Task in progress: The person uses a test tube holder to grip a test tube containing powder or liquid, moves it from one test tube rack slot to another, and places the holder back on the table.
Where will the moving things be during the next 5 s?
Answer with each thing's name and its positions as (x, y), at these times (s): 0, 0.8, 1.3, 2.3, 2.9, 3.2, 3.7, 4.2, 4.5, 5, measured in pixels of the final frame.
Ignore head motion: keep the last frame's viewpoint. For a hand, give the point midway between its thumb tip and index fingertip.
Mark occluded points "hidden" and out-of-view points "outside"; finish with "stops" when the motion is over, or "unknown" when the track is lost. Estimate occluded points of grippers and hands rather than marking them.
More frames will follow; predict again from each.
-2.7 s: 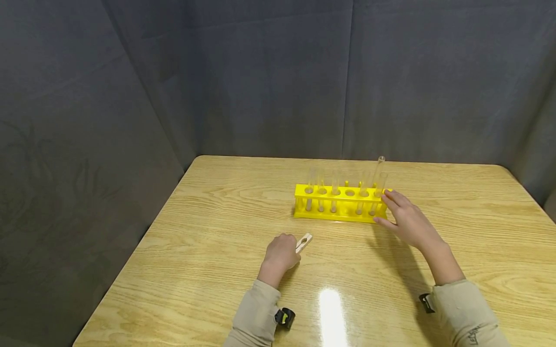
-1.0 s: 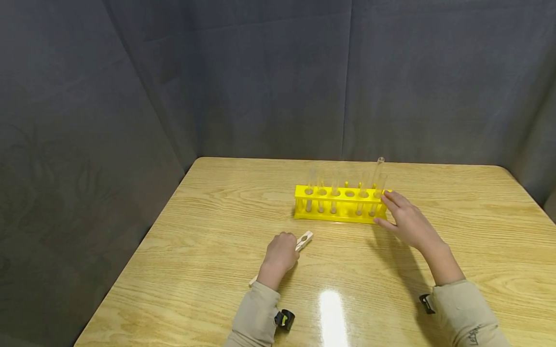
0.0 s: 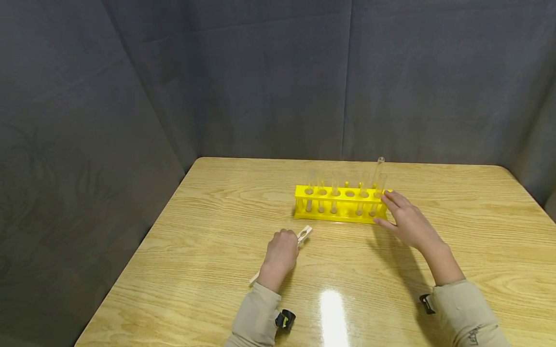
wooden test tube holder clamp: (300, 239) (301, 237) (301, 235) (300, 233) (301, 231) (301, 229) (305, 228) (305, 227) stops
left hand: (295, 242) (294, 238) (294, 236) (297, 234) (298, 235) (297, 234) (301, 234) stops

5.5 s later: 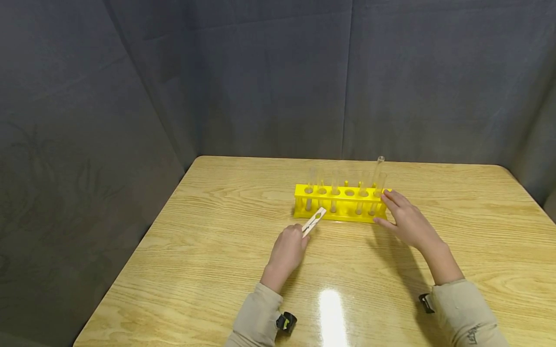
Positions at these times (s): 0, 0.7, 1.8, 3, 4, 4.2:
wooden test tube holder clamp: (310, 225) (314, 224) (318, 221) (321, 219) stops
left hand: (305, 233) (309, 231) (313, 227) (316, 226) stops

